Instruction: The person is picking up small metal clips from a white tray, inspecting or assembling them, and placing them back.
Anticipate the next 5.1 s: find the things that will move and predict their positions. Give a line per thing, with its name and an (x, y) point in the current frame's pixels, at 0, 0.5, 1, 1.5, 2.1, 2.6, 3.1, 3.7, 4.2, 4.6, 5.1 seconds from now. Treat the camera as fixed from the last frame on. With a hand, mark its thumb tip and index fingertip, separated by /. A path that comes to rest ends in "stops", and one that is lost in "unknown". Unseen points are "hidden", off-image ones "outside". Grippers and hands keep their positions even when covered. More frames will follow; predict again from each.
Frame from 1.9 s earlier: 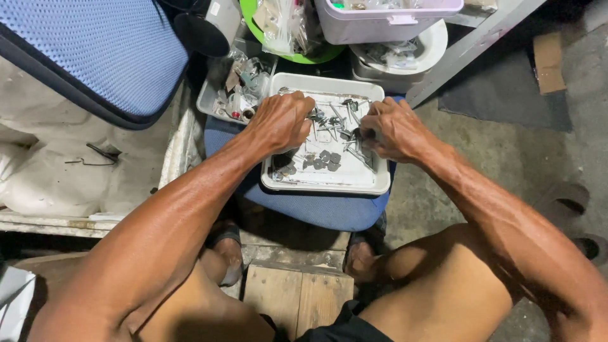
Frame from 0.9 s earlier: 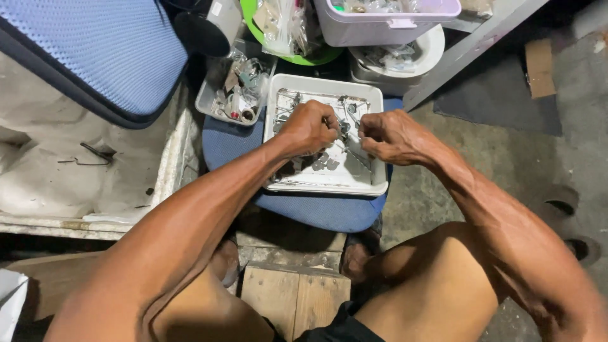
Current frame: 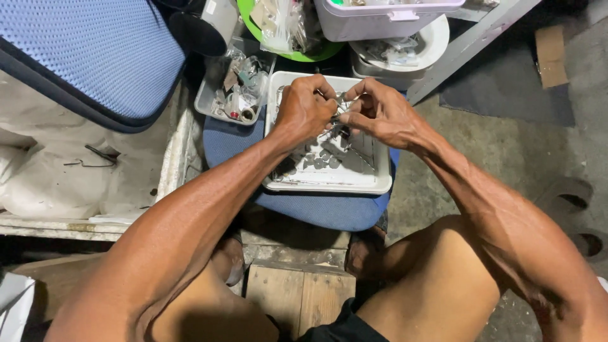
metal roofing nail: hidden hidden hidden hidden hidden (360, 116) (360, 113) (359, 103) (349, 108) (346, 96) (342, 94)
left hand: (330, 104)/(335, 104) (318, 97)/(323, 84) (312, 101)/(318, 100) (313, 122)/(318, 127) (333, 162)/(333, 155) (321, 127)/(314, 130) (324, 122)/(320, 125) (344, 103)/(344, 103) (336, 96)/(337, 96) (338, 91)/(341, 91) (332, 93)/(333, 92)
right hand: (344, 121)/(345, 102) (355, 103)/(353, 94) (371, 121)/(366, 114) (341, 116)/(343, 116) (367, 106)/(368, 102) (379, 128)/(375, 127) (365, 122)/(368, 117) (361, 108)/(362, 105) (357, 115)/(353, 118) (350, 100)/(353, 92) (351, 94)/(357, 77)

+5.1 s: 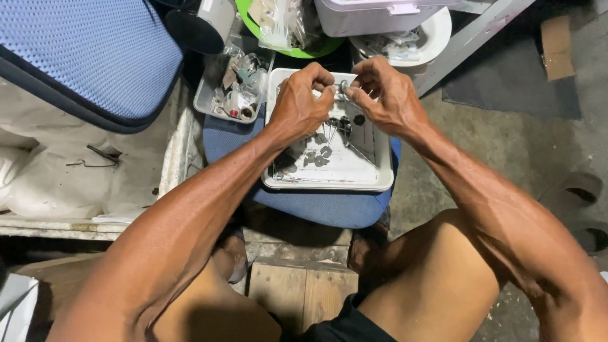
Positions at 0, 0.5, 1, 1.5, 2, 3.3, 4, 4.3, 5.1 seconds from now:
metal roofing nail: hidden hidden (354, 103) (342, 121) (350, 112) (340, 129) (342, 118) (344, 112) (343, 125)
left hand: (330, 89)/(332, 88) (326, 103)/(327, 106) (331, 107)/(333, 117) (335, 121)/(339, 125) (345, 113)/(344, 109) (321, 132)/(324, 126) (336, 122)/(340, 123) (343, 114)/(343, 107) (310, 130)/(305, 128)
right hand: (350, 89)/(356, 72) (343, 125)/(349, 113) (360, 104)/(357, 91) (352, 122)/(349, 115) (354, 113)/(354, 105) (355, 126)/(350, 127) (347, 122)/(345, 117) (350, 119)/(350, 117) (350, 142)/(350, 130)

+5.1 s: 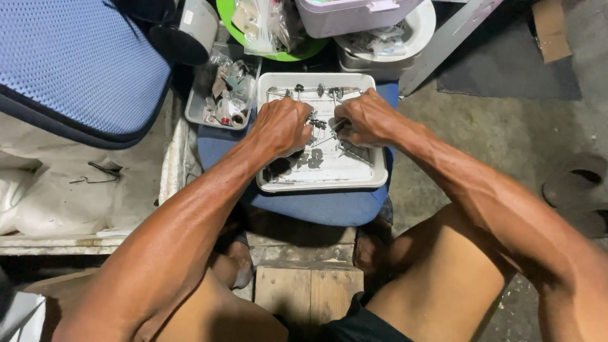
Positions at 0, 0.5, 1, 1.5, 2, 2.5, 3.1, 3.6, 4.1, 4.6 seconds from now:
metal roofing nail: (336, 123) (332, 94) (326, 89) (325, 90) (331, 84) (335, 93) stops
metal roofing nail: hidden hidden hidden hidden hidden hidden hidden (374, 87) (365, 101) (353, 100)
left hand: (303, 131)/(299, 129) (327, 103)/(329, 99) (321, 94)/(321, 91) (321, 95)/(323, 93) (326, 85)/(324, 85) (305, 99)/(312, 105) (306, 106)/(302, 110) (349, 126)/(347, 121) (348, 93)/(352, 96) (344, 97)/(350, 94)
right hand: (344, 140)/(343, 128) (337, 93)/(338, 97) (335, 94)/(339, 97) (331, 90)/(334, 90) (332, 89)/(327, 75) (339, 98)/(337, 92) (339, 137)/(334, 132) (380, 94)/(383, 96) (377, 109)/(376, 114) (363, 107)/(366, 121)

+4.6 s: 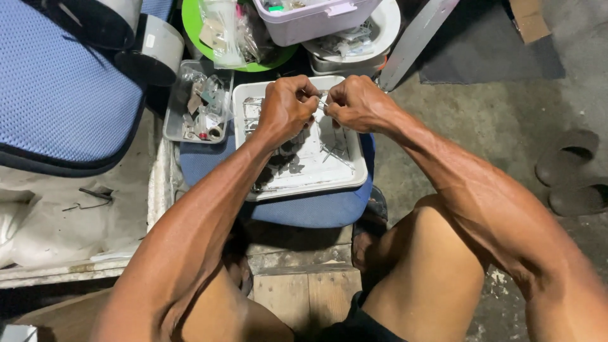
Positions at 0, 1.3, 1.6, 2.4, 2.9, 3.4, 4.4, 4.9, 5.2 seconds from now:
left hand: (313, 101)/(319, 98) (262, 114)/(266, 116) (263, 124)/(265, 127) (284, 146)/(284, 144) (295, 163)/(297, 160) (281, 133)/(286, 128) (277, 138)/(282, 134) (275, 157)/(278, 156) (276, 167)/(272, 164)
right hand: (332, 109)/(336, 123) (304, 122)/(297, 119) (298, 124)/(294, 121) (316, 116)/(306, 113) (311, 123)/(309, 122) (311, 132)/(304, 131) (317, 119)/(317, 121) (315, 115)/(315, 117) (312, 117)/(311, 120)

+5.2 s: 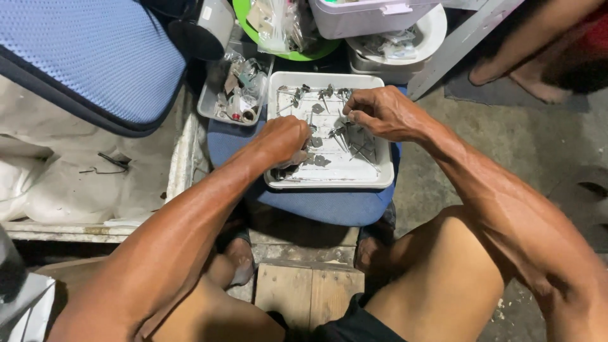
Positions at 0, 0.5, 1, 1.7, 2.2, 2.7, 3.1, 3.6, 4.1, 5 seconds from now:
metal roofing nail: (346, 117) (328, 127) (321, 133) (324, 123) (333, 128) hidden hidden hidden hidden hidden
metal roofing nail: hidden hidden hidden hidden hidden hidden (341, 132) (326, 126) (328, 121) (332, 112)
small gray washer: hidden (309, 128) (310, 127) (321, 123) hidden hidden hidden hidden hidden hidden
left hand: (300, 159)/(297, 155) (299, 139)/(301, 144) (303, 129)/(309, 128) (318, 120)/(318, 120) (299, 148)/(302, 151) (299, 145)/(301, 145) (306, 127)/(312, 127) (314, 126)/(319, 127) (316, 120)/(321, 118) (324, 111)/(329, 110)
right hand: (351, 114)/(349, 116) (331, 125)/(329, 127) (328, 138)/(322, 143) (330, 126)/(332, 120) (347, 130)/(341, 129) (375, 150)/(365, 150) (349, 130)/(347, 134) (332, 133)/(335, 138) (335, 127)/(337, 134) (337, 114)/(326, 107)

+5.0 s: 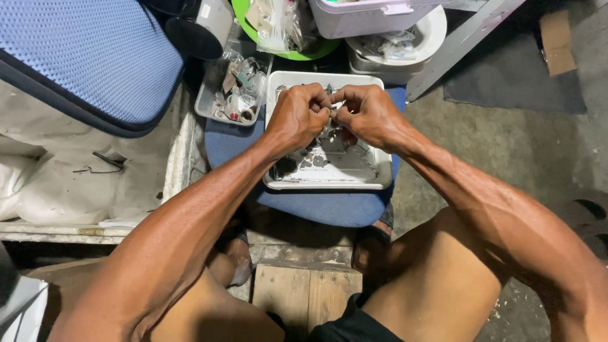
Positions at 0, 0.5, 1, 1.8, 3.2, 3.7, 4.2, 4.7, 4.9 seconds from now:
metal roofing nail: hidden hidden hidden hidden (335, 136) (332, 136) (330, 118) (328, 124) (323, 122)
left hand: (325, 112)/(330, 111) (320, 115)/(323, 113) (308, 115)/(319, 102) (285, 136)/(285, 137) (311, 118)/(310, 121) (312, 124)/(315, 128) (319, 115)/(322, 118) (298, 135)/(298, 135) (318, 119)/(321, 124)
right hand: (338, 115)/(327, 108) (332, 125)/(329, 112) (351, 119)/(355, 113) (369, 142)/(368, 139) (343, 136)/(334, 133) (340, 137)/(333, 136) (337, 119)/(334, 114) (334, 125)/(329, 121) (330, 124)/(326, 110)

